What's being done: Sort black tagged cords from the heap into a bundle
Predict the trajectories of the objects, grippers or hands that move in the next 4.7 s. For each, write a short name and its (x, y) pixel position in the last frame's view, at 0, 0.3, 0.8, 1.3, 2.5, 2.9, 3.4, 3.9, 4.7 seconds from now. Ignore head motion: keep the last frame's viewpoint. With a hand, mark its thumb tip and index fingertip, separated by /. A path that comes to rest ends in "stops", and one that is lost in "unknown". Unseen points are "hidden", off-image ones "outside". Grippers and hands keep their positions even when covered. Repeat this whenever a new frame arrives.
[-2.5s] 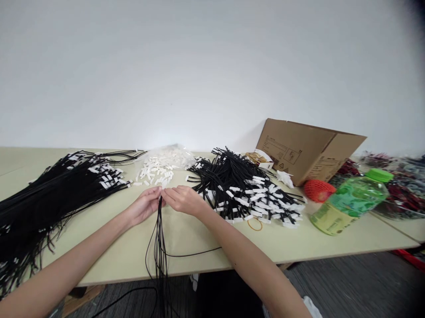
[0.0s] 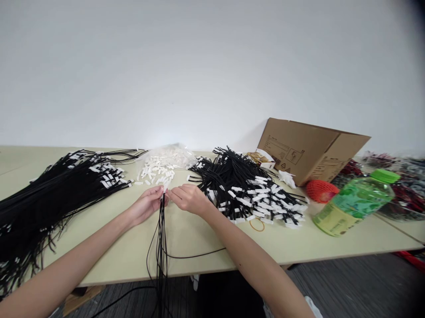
single black cord with white tag: hidden hidden hidden hidden (197, 180) (174, 196) (175, 198) (175, 198) (186, 216)
right hand: (171, 195)/(173, 197) (171, 195)/(173, 199) (168, 196)/(172, 199) (166, 196)/(164, 197) unknown

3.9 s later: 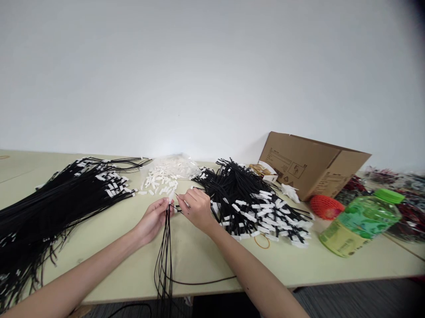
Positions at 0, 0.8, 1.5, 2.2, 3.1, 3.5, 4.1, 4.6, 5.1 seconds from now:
bundle of black cords with white tags: (166, 250) (166, 250) (166, 251) (161, 246) (158, 249) stops
single black cord with white tag: (181, 210) (191, 229) (192, 235) (186, 243) (190, 246) (191, 245) (191, 245) (192, 241) (189, 244)
right hand: (180, 197)/(181, 202) (181, 196)/(180, 202) (180, 197)/(174, 197) (178, 201)/(175, 208) (180, 203)/(175, 208) (179, 202)/(175, 205) (180, 200)/(175, 205) (182, 199)/(173, 201) (178, 196)/(177, 194)

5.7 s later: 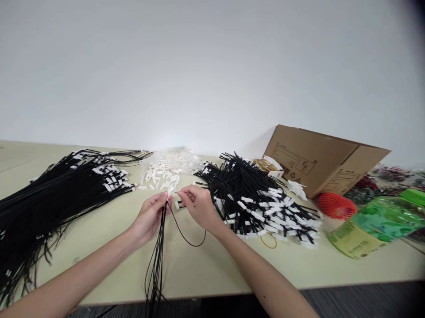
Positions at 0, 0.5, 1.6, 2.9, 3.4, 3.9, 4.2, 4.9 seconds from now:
single black cord with white tag: (193, 246) (192, 240) (193, 235) (193, 238) stops
left hand: (171, 194)/(172, 197) (171, 194)/(173, 198) (173, 194)/(174, 199) (175, 195)/(175, 202) (175, 196)/(175, 201) (176, 196)/(177, 202) stops

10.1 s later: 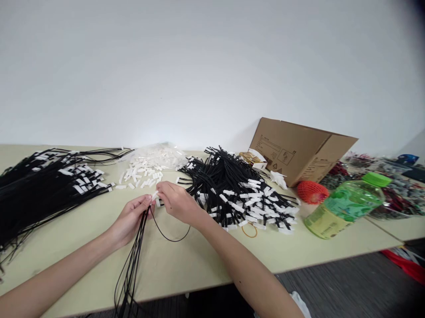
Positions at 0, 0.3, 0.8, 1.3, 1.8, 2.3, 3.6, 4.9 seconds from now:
bundle of black cords with white tags: (135, 250) (135, 249) (135, 251) (134, 250) (135, 248) (137, 241) (135, 249) (137, 242)
single black cord with white tag: (172, 240) (172, 238) (172, 240) (171, 240) (169, 242) (170, 241) (170, 241) (167, 188)
left hand: (156, 197)/(154, 207) (156, 197)/(154, 206) (154, 197)/(155, 205) (153, 196)/(153, 203) (153, 197)/(152, 207) (152, 197)/(153, 206) (154, 196)/(157, 199) (147, 190)/(150, 195)
right hand: (160, 194)/(156, 195) (159, 194)/(156, 195) (157, 194)/(159, 194) (157, 196)/(157, 200) (157, 197)/(156, 203) (159, 196)/(157, 202) (159, 197)/(159, 198) (147, 208)/(147, 207)

